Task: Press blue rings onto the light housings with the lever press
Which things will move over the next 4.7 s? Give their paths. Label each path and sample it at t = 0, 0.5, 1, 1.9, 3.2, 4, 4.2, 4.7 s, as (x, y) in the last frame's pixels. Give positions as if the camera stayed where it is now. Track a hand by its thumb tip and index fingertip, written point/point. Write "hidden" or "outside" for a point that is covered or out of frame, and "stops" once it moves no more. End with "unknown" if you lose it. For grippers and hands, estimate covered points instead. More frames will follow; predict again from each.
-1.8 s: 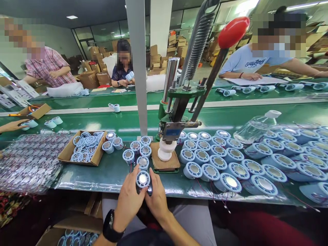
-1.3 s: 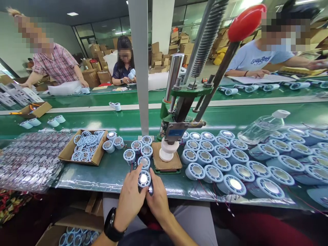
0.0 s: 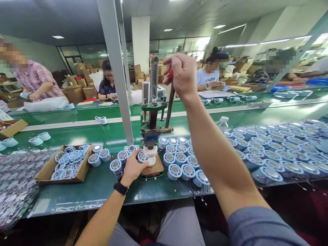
blue light housing: (143, 157) (150, 155) (150, 155) (106, 176) stops
blue light housing: (130, 171) (130, 171) (130, 171) (142, 187) (142, 189) (141, 187) (141, 188) (138, 175)
blue plastic ring: hidden hidden hidden hidden (142, 185) (141, 185) (141, 186) (138, 174)
left hand: (148, 161)/(145, 150) (155, 162)/(146, 145) (156, 160)/(141, 144) (75, 172)/(81, 165) (138, 191)/(134, 172) (140, 193)/(137, 174) (144, 191)/(139, 178) (144, 179)/(138, 165)

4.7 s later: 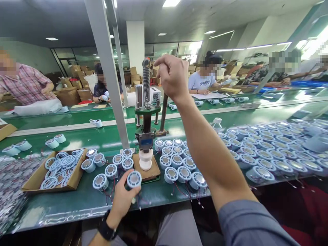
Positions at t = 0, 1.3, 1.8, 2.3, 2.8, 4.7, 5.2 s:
press lever with red knob: (169, 72) (183, 206) (165, 75) (169, 74) stops
blue light housing: (134, 180) (146, 161) (146, 168) (128, 187) hidden hidden hidden
blue plastic ring: (134, 179) hidden (145, 166) (128, 186) hidden hidden hidden
left hand: (139, 184)/(134, 170) (151, 167)/(142, 151) (149, 176)/(142, 160) (112, 186)/(115, 173) (103, 187)/(106, 177) unknown
right hand: (160, 63)/(153, 69) (186, 212)/(179, 207) (161, 79)/(156, 72) (130, 193)/(123, 181) (113, 197)/(112, 182) unknown

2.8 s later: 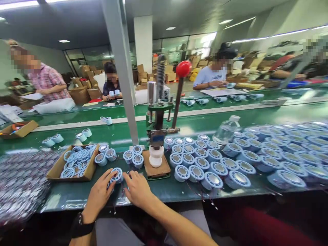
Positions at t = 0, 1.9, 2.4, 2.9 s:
blue light housing: (137, 150) hidden hidden (139, 162)
blue light housing: (138, 161) hidden hidden (140, 175)

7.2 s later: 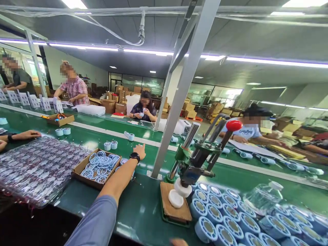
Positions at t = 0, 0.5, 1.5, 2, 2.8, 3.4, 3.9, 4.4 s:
press lever with red knob: (234, 126) (234, 126) (234, 126) (234, 126) (234, 126) (234, 126) (248, 133) hidden
blue light housing: hidden hidden (134, 194) (159, 231) (157, 227) (160, 198) (177, 193) (178, 195)
blue plastic ring: hidden hidden hidden (131, 209) (159, 222) (162, 196) hidden hidden
right hand: (151, 219)/(152, 212) (149, 215)/(142, 214) (134, 202)/(132, 191) (160, 239)/(154, 225) (160, 231)/(169, 209) (241, 140)/(244, 126) (258, 132)/(240, 130) unknown

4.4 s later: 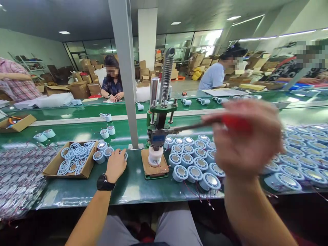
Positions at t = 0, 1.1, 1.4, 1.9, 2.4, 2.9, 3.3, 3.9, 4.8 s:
blue light housing: (155, 156) (131, 166) (136, 153) stops
blue light housing: (124, 156) (122, 161) (118, 159) (134, 167) (142, 185) (140, 184) stops
blue plastic ring: hidden (131, 165) (136, 151) stops
blue plastic ring: hidden hidden hidden (120, 180) (126, 181) (140, 181) stops
left hand: (123, 159)/(127, 150) (72, 164)/(70, 164) (66, 160)/(67, 156) (122, 188)/(124, 178) (127, 187)/(123, 166) (140, 187)/(139, 170) (140, 189)/(138, 172) (140, 189)/(137, 175) (144, 183)/(139, 172)

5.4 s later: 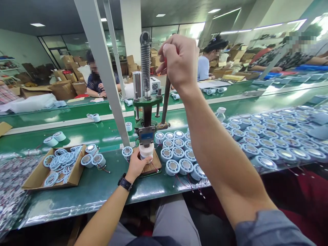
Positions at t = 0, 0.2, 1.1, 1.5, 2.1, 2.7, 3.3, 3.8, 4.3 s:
press lever with red knob: (171, 60) (214, 108) (171, 59) stops
blue light housing: (146, 153) (146, 153) (116, 170) (119, 162) stops
blue light housing: (110, 130) (110, 130) (110, 130) hidden hidden (117, 193) (141, 194) (133, 191) (132, 191)
blue light housing: (129, 126) (129, 126) (129, 126) hidden hidden (118, 178) (122, 172) stops
blue plastic ring: hidden hidden (116, 167) (119, 160) stops
blue plastic ring: hidden hidden hidden hidden hidden (101, 187) (103, 185) (133, 188) (132, 189)
left hand: (153, 157)/(147, 146) (152, 159)/(143, 144) (120, 172)/(115, 163) (106, 172)/(100, 159) (57, 161)/(59, 160) (101, 189)/(102, 177) (104, 189)/(95, 178) (133, 198)/(129, 176) (131, 198)/(126, 176)
right hand: (169, 48)/(159, 58) (191, 74)/(178, 76) unknown

